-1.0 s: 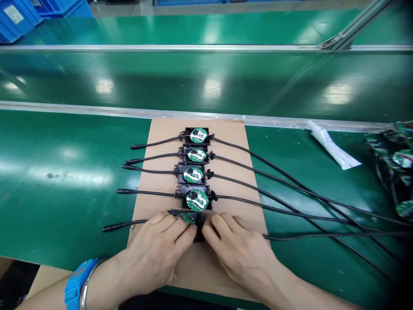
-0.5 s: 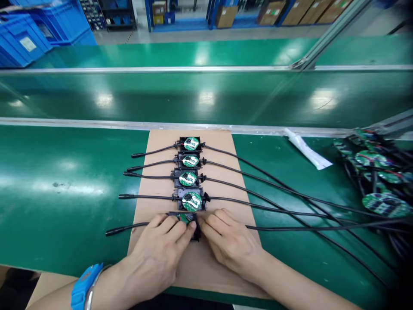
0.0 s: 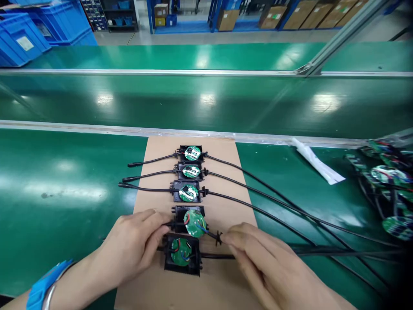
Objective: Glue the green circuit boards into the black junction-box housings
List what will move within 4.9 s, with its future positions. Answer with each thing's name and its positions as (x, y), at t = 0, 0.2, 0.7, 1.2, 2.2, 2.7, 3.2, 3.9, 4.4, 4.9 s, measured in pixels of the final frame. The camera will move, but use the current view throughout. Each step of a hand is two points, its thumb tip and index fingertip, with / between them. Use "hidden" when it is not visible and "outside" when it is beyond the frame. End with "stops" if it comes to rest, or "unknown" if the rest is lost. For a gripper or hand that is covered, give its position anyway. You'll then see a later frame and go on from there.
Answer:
black junction box with green circuit board and cables: (192, 221) (191, 219) (189, 216) (188, 216) (193, 217) (193, 219) (194, 221) (192, 231) stops
left hand: (163, 227)/(172, 222) (167, 223)/(175, 221) (169, 218)/(175, 219) (161, 221)/(168, 224) (183, 229)/(192, 230) (180, 232)/(191, 233) (187, 240)/(203, 219) (179, 246)/(204, 237) (167, 193)/(168, 195) (173, 186)/(175, 186)
right hand: (237, 246)/(221, 240) (229, 241)/(217, 247) (207, 232)/(195, 221) (205, 233)/(195, 224) (219, 236)/(216, 235) (217, 222)/(220, 237) (216, 225)/(215, 237) (219, 226)/(210, 232) (225, 208)/(210, 203) (205, 202)/(194, 195)

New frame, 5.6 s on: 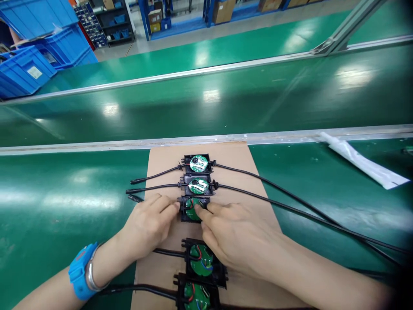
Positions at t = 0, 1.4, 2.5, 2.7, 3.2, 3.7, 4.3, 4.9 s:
black junction box with green circuit board and cables: (195, 209) (199, 211) (199, 222) stops
black junction box with green circuit board and cables: (197, 186) (197, 186) (197, 186) (197, 185) (197, 190) (196, 186) (194, 192) (195, 195)
left hand: (173, 209)/(178, 210) (185, 224)/(200, 220) (186, 235)/(209, 218) (174, 193)/(180, 185) (177, 188)/(177, 193) (180, 183)/(181, 187) (175, 189)/(180, 197) (172, 197)/(183, 193)
right hand: (206, 223)/(200, 213) (218, 204)/(225, 225) (223, 214)/(219, 222) (225, 192)/(221, 187) (240, 205)/(228, 211) (214, 195)/(205, 191) (210, 201)/(197, 193) (209, 208)/(200, 200)

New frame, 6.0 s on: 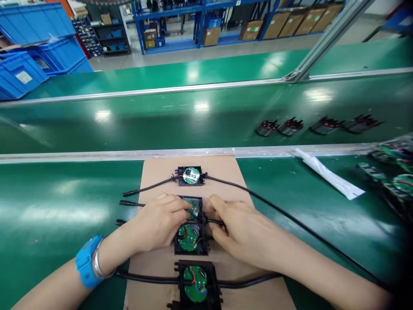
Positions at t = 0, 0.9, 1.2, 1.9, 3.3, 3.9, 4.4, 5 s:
black junction box with green circuit board and cables: (190, 208) (192, 210) (191, 209) (188, 216) stops
black junction box with green circuit board and cables: (190, 176) (190, 176) (190, 176) (190, 174) (187, 177) (187, 183) (188, 184) (191, 184)
left hand: (182, 219)/(190, 221) (181, 222)/(197, 217) (179, 219)/(201, 210) (172, 187)/(175, 179) (173, 177)/(174, 179) (169, 181)/(171, 188) (163, 190)/(179, 180) (186, 191)/(190, 190)
right hand: (219, 225)/(212, 219) (215, 215)/(209, 221) (212, 210)/(205, 210) (215, 186)/(210, 178) (201, 179)/(192, 180) (202, 188)/(192, 188) (201, 190)/(197, 191) (211, 190)/(196, 181)

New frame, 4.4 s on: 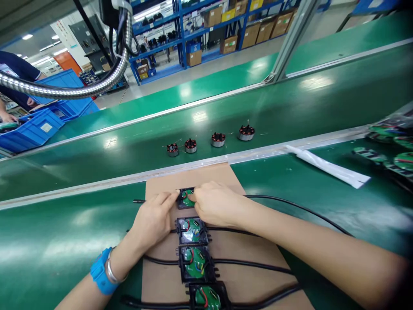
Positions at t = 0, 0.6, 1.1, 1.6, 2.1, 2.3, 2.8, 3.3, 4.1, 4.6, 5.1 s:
black junction box with green circuit board and cables: outside outside outside outside outside outside outside (191, 251) hidden hidden hidden
black junction box with green circuit board and cables: (208, 298) (208, 298) (208, 298) (208, 298) (208, 298) (208, 298) (208, 298) (185, 227) hidden hidden hidden
black junction box with green circuit board and cables: (196, 263) (196, 263) (196, 263) (196, 263) (196, 263) (196, 263) (196, 263) (188, 208) hidden hidden hidden
black junction box with green circuit board and cables: (192, 231) (192, 231) (192, 231) (192, 231) (192, 231) (192, 231) (192, 231) (191, 203) hidden hidden hidden
left hand: (164, 207)/(178, 195) (184, 205)/(189, 203) (184, 207)/(191, 208) (181, 213)/(193, 205) (182, 212)/(195, 203) (183, 212)/(195, 204) outside (158, 250)/(157, 218) unknown
right hand: (199, 202)/(197, 203) (207, 200)/(194, 193) (201, 192)/(203, 199) (205, 201)/(204, 204) (202, 195)/(200, 199) (203, 196)/(200, 202) outside (239, 244)/(226, 208) unknown

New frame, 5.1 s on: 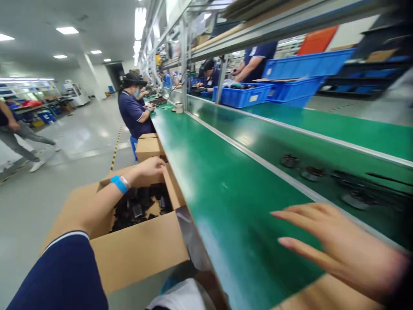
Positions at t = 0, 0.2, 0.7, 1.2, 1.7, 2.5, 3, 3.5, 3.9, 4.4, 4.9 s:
empty black plastic housing: hidden hidden hidden hidden hidden hidden hidden (321, 306) outside hidden hidden
empty black plastic housing: hidden hidden hidden hidden (137, 180) (116, 186) (118, 193) (151, 176) outside outside outside
left hand: (167, 172)/(168, 168) (139, 198)/(139, 194) (150, 195)/(149, 189) (151, 193)/(150, 188) (140, 180)/(141, 177) (112, 187)/(121, 183) (118, 184)/(124, 185) (164, 178)/(169, 162) unknown
right hand: (253, 228)/(246, 212) (170, 205)/(171, 198) (153, 193)/(154, 189) (151, 190)/(153, 186) (152, 188)/(154, 186) unknown

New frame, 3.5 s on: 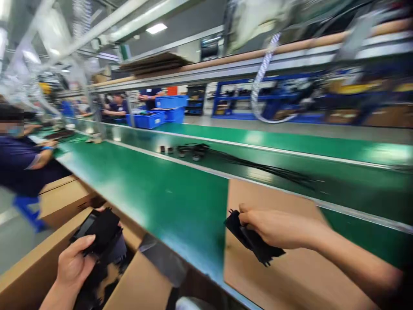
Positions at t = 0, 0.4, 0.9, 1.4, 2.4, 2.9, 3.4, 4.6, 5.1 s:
empty black plastic housing: (240, 229) (305, 261) (327, 264) (335, 271) (335, 271) (328, 275) (324, 272) hidden hidden
empty black plastic housing: (265, 248) outside (350, 305) outside outside outside outside hidden hidden
empty black plastic housing: hidden hidden (312, 222) (301, 229) (309, 246) (308, 249) (307, 246) hidden hidden
empty black plastic housing: hidden hidden (274, 197) (262, 194) (289, 225) (290, 229) (292, 227) hidden hidden
empty black plastic housing: hidden hidden (258, 204) (247, 195) (258, 200) (271, 214) stops
empty black plastic housing: (97, 232) (350, 177) (331, 186) (315, 184) (302, 180) (295, 183) (194, 187) hidden hidden
left hand: (117, 223)/(116, 201) (288, 205)/(289, 183) (269, 192)/(278, 189) (266, 190)/(264, 182) (272, 185)/(270, 183) (264, 186)/(263, 186) (194, 188)/(185, 177) unknown
right hand: (257, 231)/(253, 240) (326, 289)/(318, 295) (318, 278)/(306, 268) (296, 238)/(279, 223) (299, 246)/(289, 234) outside/(286, 232) outside/(285, 231) unknown

